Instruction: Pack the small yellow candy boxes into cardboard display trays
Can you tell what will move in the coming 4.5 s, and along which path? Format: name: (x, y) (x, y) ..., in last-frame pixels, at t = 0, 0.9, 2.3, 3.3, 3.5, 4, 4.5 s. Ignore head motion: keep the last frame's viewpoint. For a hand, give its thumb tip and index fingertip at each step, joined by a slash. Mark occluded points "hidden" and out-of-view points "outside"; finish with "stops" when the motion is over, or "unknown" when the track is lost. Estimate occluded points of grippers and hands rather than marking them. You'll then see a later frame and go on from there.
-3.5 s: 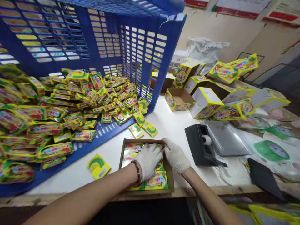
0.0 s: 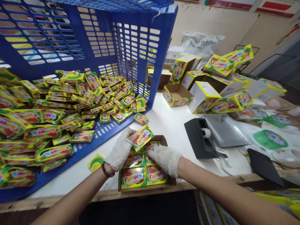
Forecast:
small yellow candy box: (142, 138) (151, 137) (151, 147) (150, 148) (150, 148) hidden hidden
small yellow candy box: (97, 164) (97, 164) (95, 156) (133, 179) (133, 182) (134, 180) hidden
small yellow candy box: (82, 136) (82, 136) (82, 136) (89, 141) (100, 139) (134, 159) (127, 163)
left hand: (138, 134)/(138, 136) (143, 143)/(146, 138) (95, 155)/(102, 144) (87, 146)/(91, 136) (104, 146)/(100, 132) (66, 162)/(73, 153) (110, 149)/(107, 142)
right hand: (156, 159)/(151, 156) (160, 141)/(154, 139) (156, 153)/(149, 148) (139, 173)/(141, 175) (135, 168)/(135, 166) (139, 154)/(138, 151) (124, 165)/(120, 147)

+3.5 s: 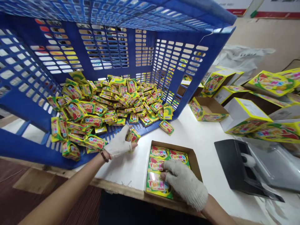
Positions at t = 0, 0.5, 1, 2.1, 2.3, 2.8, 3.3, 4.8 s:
small yellow candy box: (133, 136) (160, 163) (155, 164) (155, 164) (155, 164) hidden hidden hidden
small yellow candy box: hidden hidden (137, 141) (156, 150) (155, 149) hidden hidden hidden
small yellow candy box: hidden hidden (92, 143) (98, 143) (99, 143) (148, 138) (193, 175) hidden
left hand: (136, 142)/(132, 129) (104, 147)/(109, 142) (148, 147)/(142, 140) (103, 152)/(110, 143) (94, 146)/(101, 144) (141, 140)/(138, 136) (167, 164)/(175, 163) (158, 156)/(167, 149)
right hand: (162, 172)/(161, 170) (167, 159)/(164, 156) (154, 166)/(152, 148) (168, 154)/(161, 149) (164, 156)/(157, 150) (161, 156)/(153, 151) (184, 168)/(179, 168) (176, 157)/(173, 158)

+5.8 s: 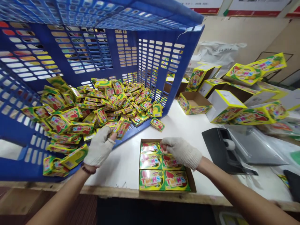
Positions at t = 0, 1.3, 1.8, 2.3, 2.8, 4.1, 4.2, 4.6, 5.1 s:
small yellow candy box: (121, 128) (166, 150) hidden hidden hidden hidden hidden hidden hidden
small yellow candy box: (75, 157) (79, 156) (151, 171) (152, 176) (150, 181) (145, 180) stops
small yellow candy box: (55, 166) (55, 166) (55, 166) (55, 166) (102, 158) (155, 161) (150, 162) (146, 161) (146, 161)
small yellow candy box: hidden (103, 137) (103, 137) (103, 137) (103, 137) (103, 137) (103, 137) (104, 136) (144, 148)
left hand: (119, 134)/(119, 134) (83, 161)/(85, 150) (149, 171)/(152, 165) (144, 167)/(147, 154) (104, 153)/(99, 142) (154, 152)/(156, 152) (149, 153)/(154, 148) (114, 139)/(108, 133) (135, 142)/(138, 142)
right hand: (163, 147)/(158, 148) (173, 156)/(167, 152) (151, 155)/(147, 147) (163, 163)/(156, 157) (153, 173)/(156, 177) (163, 156)/(162, 145) (159, 164)/(160, 146) (153, 181)/(149, 161) (154, 148)/(150, 134)

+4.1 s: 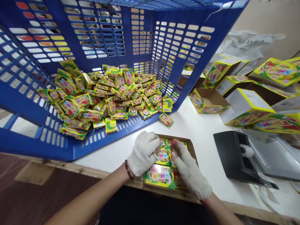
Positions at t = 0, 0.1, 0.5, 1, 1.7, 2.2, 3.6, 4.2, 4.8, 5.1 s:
small yellow candy box: (163, 156) (158, 157) (152, 154) stops
small yellow candy box: (111, 126) (111, 126) (111, 125) (152, 142) (155, 143) (152, 140) stops
small yellow candy box: hidden hidden hidden (121, 123) (121, 123) (122, 122) (170, 178) (175, 178) stops
small yellow candy box: hidden hidden hidden (118, 112) (118, 112) (118, 112) (120, 114) (163, 132) (172, 155) (170, 156)
left hand: (161, 147)/(163, 147) (156, 148)/(162, 143) (121, 129)/(114, 122) (143, 135)/(145, 135) (156, 147)/(155, 147) (131, 133)/(131, 130) (120, 120)/(118, 116) (152, 141)/(153, 134) (98, 114)/(98, 115) (128, 122)/(125, 113)
right hand: (171, 152)/(169, 141) (165, 159)/(167, 142) (157, 175)/(154, 154) (162, 143)/(159, 128) (157, 150)/(156, 135) (147, 172)/(144, 147) (171, 174)/(168, 171) (161, 135)/(158, 129) (174, 149)/(173, 151) (172, 151)/(171, 154)

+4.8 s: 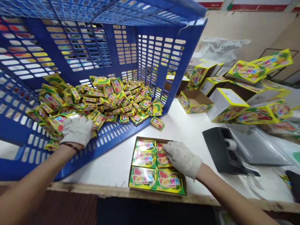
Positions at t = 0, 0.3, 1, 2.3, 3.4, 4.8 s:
small yellow candy box: (157, 123) (157, 123) (157, 123) (157, 123) (163, 121) hidden
small yellow candy box: hidden (118, 130) (166, 142) (174, 149) (165, 149) hidden
left hand: (87, 126)/(88, 127) (119, 131)/(115, 122) (147, 144)/(147, 138) (174, 155)/(180, 150) (124, 124)/(120, 120) (136, 164)/(134, 150)
right hand: (166, 152)/(166, 155) (164, 154)/(164, 157) (168, 138)/(162, 134) (178, 153)/(173, 140) (162, 125)/(162, 116) (148, 167)/(145, 152)

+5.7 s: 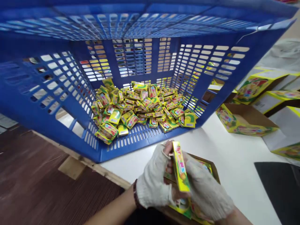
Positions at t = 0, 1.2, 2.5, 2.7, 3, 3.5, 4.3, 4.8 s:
small yellow candy box: (180, 167) (165, 141) (212, 202) (198, 199) (197, 200) (191, 197) (188, 199) (206, 206)
small yellow candy box: hidden hidden hidden (113, 131) (124, 134) (163, 150) (169, 154) (191, 163)
left hand: (187, 196)/(167, 142) (166, 144)/(162, 134) (132, 140)/(127, 132) (117, 132)/(111, 127) (128, 139)/(122, 125) (170, 162)/(156, 138) (173, 165)/(165, 141) (182, 166)/(182, 138)

